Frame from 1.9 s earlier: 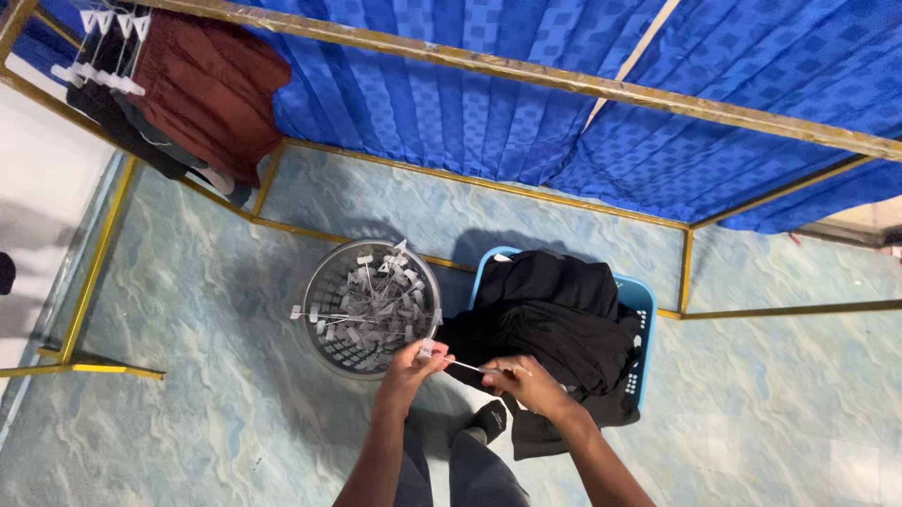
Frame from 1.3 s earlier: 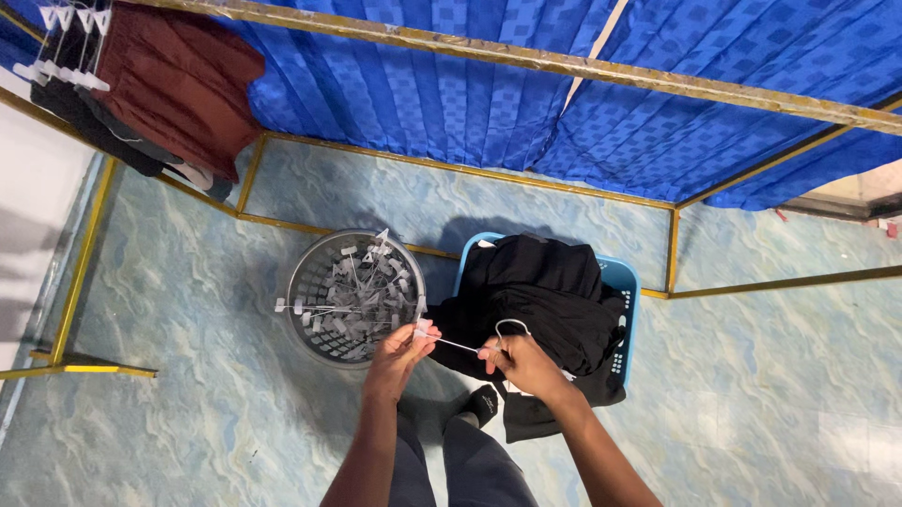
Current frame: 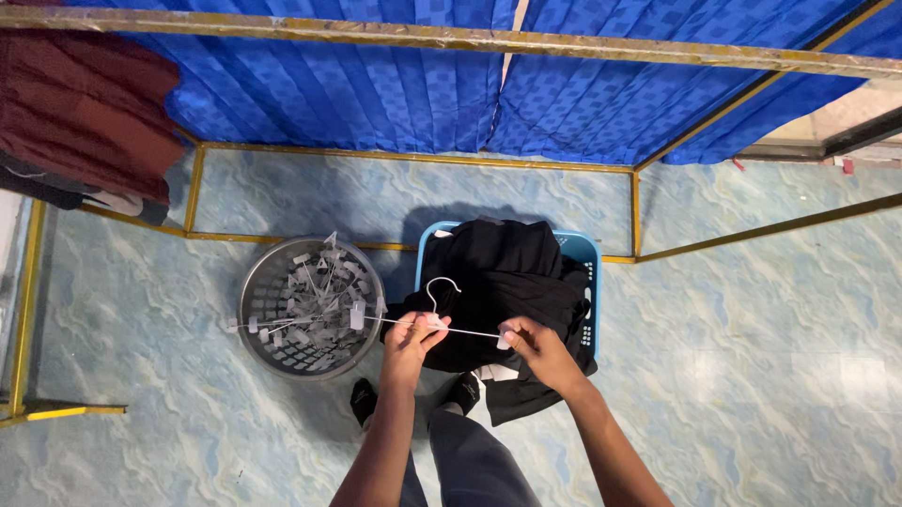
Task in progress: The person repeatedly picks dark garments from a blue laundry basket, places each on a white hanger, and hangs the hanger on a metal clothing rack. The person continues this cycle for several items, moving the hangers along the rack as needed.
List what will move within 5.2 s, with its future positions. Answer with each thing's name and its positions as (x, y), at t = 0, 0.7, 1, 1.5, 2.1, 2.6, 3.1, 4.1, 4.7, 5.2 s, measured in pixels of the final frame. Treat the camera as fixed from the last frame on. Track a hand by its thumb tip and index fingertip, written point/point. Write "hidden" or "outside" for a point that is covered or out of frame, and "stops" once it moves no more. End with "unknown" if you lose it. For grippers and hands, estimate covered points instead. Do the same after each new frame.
white clip hanger: (434, 323) (457, 314) (433, 326) (455, 320) (498, 314) (527, 322) (486, 298) (522, 307) (518, 302) (513, 306)
black trousers with elastic waistband: (451, 338) (451, 338) (451, 338) (432, 337) (441, 329) (465, 337) (469, 330) (478, 329) (477, 324) (466, 338)
left hand: (424, 314)/(435, 320) (413, 331)/(408, 331) (412, 354)/(409, 354) (420, 330)/(398, 343) (422, 322)/(405, 314) (429, 317)/(423, 308) (457, 326)/(454, 313) (443, 310)/(448, 305) (448, 310)/(446, 308) (451, 325)/(447, 317)
right hand: (505, 336)/(502, 333) (459, 319)/(460, 330) (434, 332)/(440, 333) (454, 325)/(453, 327) (489, 319)/(495, 328) (519, 328)/(529, 331) (481, 336)/(478, 297) (514, 308)/(528, 315) (503, 293)/(520, 290) (456, 312)/(455, 298)

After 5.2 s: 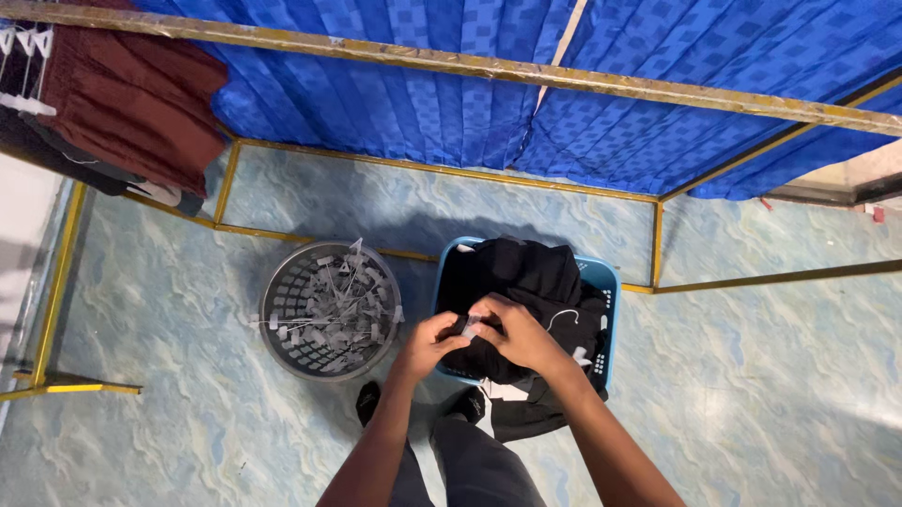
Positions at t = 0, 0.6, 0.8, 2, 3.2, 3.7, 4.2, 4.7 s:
white clip hanger: (533, 330) (526, 319) (524, 322) (504, 292) (485, 298) (481, 306) (468, 306) (451, 321)
black trousers with elastic waistband: (486, 358) (478, 357) (476, 357) (469, 336) (473, 338) (478, 343) (476, 343) (482, 352)
left hand: (469, 341)/(465, 332) (457, 332)/(453, 329) (454, 331)/(449, 329) (450, 310)/(441, 304) (418, 303)/(414, 297) (411, 311)/(407, 304) (424, 309)/(393, 293) (518, 321)/(515, 316)
right hand: (477, 330)/(477, 315) (472, 317)/(479, 313) (465, 319)/(472, 315) (493, 337)/(478, 293) (523, 344)/(526, 341) (540, 333)/(538, 323) (536, 322)/(524, 327) (517, 330)/(504, 326)

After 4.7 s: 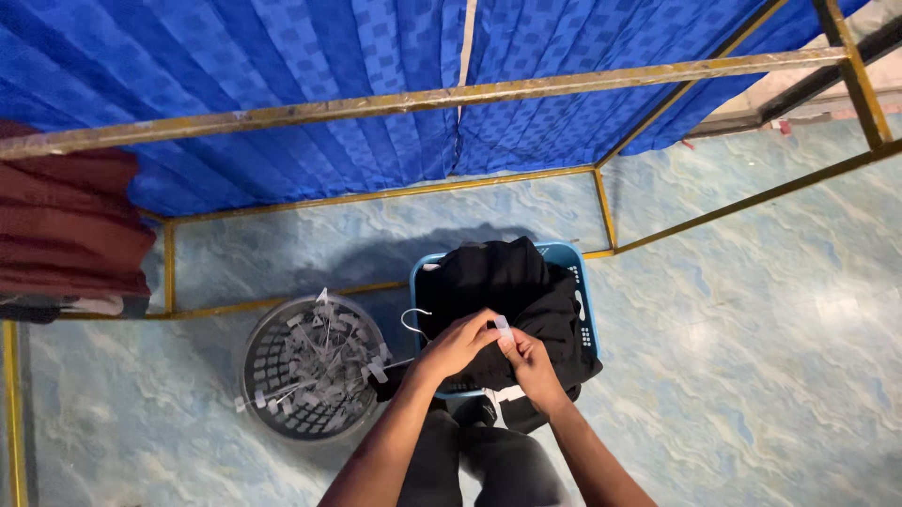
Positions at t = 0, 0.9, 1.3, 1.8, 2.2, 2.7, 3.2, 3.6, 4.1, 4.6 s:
white clip hanger: (434, 349) (459, 346) (462, 334) (470, 336) (472, 336) (471, 323) (474, 319) (476, 298) (500, 311) (504, 330)
black trousers with elastic waistband: (472, 369) (502, 367) (507, 361) (517, 357) (521, 352) (532, 345) (536, 344) (535, 340) (533, 342) (538, 352)
left hand: (497, 330)/(493, 325) (518, 325)/(519, 307) (541, 316)/(533, 315) (551, 313)/(542, 310) (547, 300)/(540, 300) (556, 296)/(546, 294) (559, 295)/(551, 277) (551, 290)/(541, 263) (496, 311)/(484, 305) (502, 333)/(501, 338)
right hand: (498, 338)/(486, 336) (522, 333)/(509, 334) (526, 342)/(522, 335) (537, 331)/(529, 327) (544, 327)/(549, 329) (555, 313)/(558, 314) (551, 305)/(545, 309) (545, 307)/(544, 300) (569, 300)/(564, 295) (548, 286)/(542, 271)

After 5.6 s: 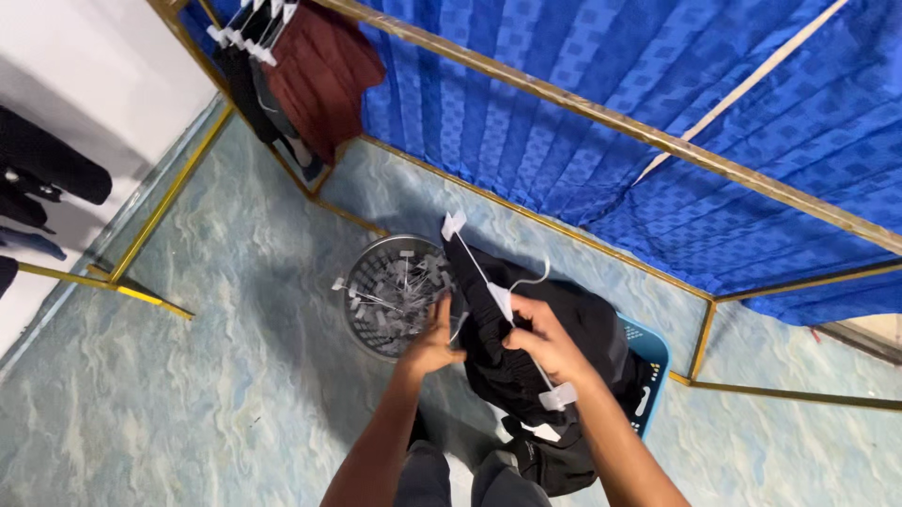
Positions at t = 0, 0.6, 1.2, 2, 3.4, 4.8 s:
white clip hanger: (502, 303) (446, 277) (346, 185) (6, 75) outside outside
black trousers with elastic waistband: (493, 345) (431, 301) (339, 267) (143, 201) outside outside
left hand: (463, 351)/(450, 294) (414, 307)/(411, 294) (277, 251)/(247, 230) (113, 202)/(74, 175) outside outside
right hand: (510, 343)/(484, 303) (452, 307)/(431, 266) (343, 220)/(325, 181) (8, 107)/outside outside outside

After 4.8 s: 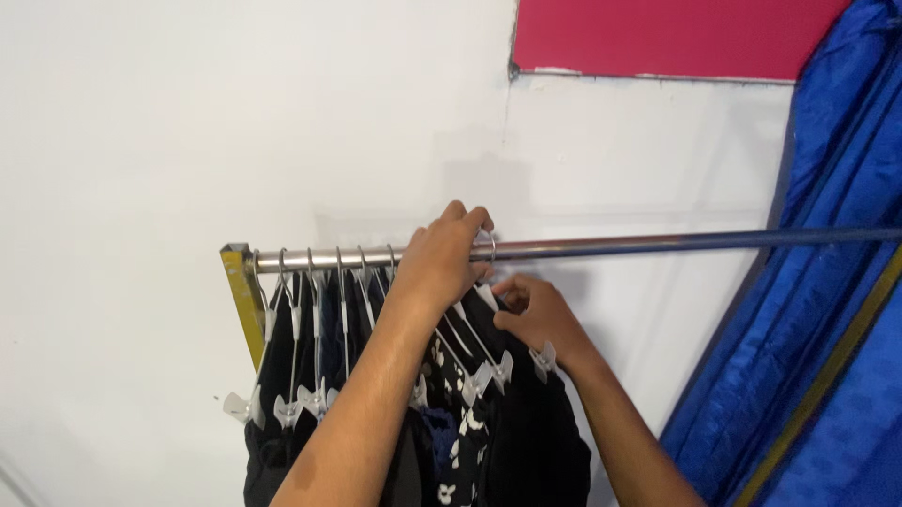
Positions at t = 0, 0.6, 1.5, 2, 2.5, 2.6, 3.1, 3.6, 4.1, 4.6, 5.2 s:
white clip hanger: (488, 299) (483, 305) (484, 308) (489, 311) (487, 310) (485, 310) (479, 306) (477, 300) (479, 307) (477, 309) (461, 316)
black trousers with elastic waistband: (536, 430) (530, 424) (526, 431) (521, 440) (524, 438) (517, 441) (517, 440) (509, 438) (516, 447) (508, 453) (509, 444)
left hand: (484, 277)/(484, 234) (461, 265)/(477, 242) (468, 273)/(480, 243) (463, 285)/(460, 240) (463, 282)/(456, 246) (464, 283)/(459, 243) (459, 286)/(476, 242) (455, 285)/(476, 244) (455, 282)/(469, 240) (461, 280)/(461, 231) (395, 279)/(394, 252)
right hand: (498, 320)/(496, 295) (493, 329)/(490, 304) (499, 341)/(494, 313) (483, 282)/(495, 240) (483, 272)/(473, 240) (484, 273)/(482, 237) (512, 342)/(495, 328) (511, 353)/(494, 317) (510, 323)/(506, 296) (474, 279)/(471, 238) (445, 282)/(446, 241)

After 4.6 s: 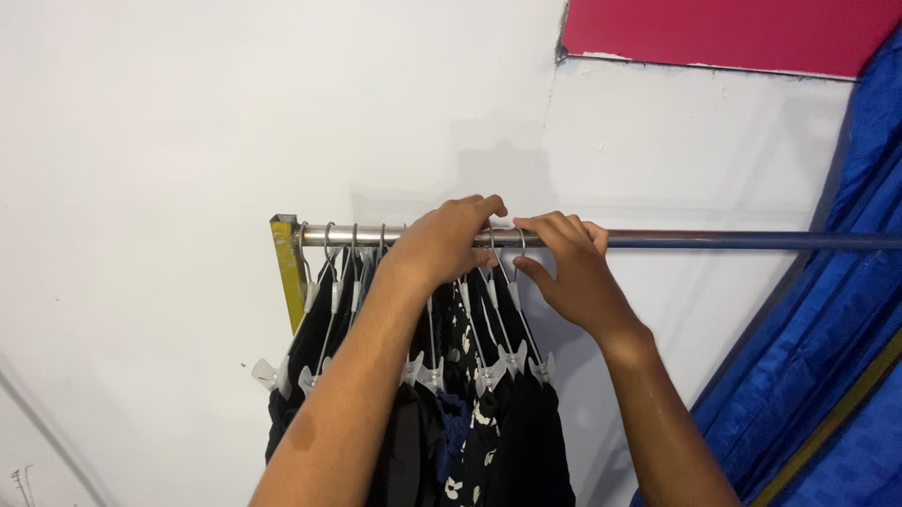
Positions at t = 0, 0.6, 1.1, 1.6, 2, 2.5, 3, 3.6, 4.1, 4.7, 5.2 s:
white clip hanger: (516, 296) (502, 302) stops
left hand: (497, 267)/(500, 217) (432, 261)/(432, 235) (429, 266)/(431, 222) (392, 269)/(385, 232) (388, 267)/(385, 227) (361, 273)/(374, 227) (354, 265)/(358, 232) (333, 270)/(333, 225) (341, 270)/(345, 233) (363, 261)/(354, 231) (416, 251)/(417, 229)
right hand: (511, 266)/(510, 225) (482, 267)/(485, 227) (457, 275)/(458, 229) (437, 262)/(437, 228) (421, 265)/(418, 216) (452, 248)/(456, 215) (490, 269)/(491, 225) (464, 261)/(472, 217) (408, 262)/(406, 215) (394, 268)/(394, 222) (439, 269)/(436, 234)

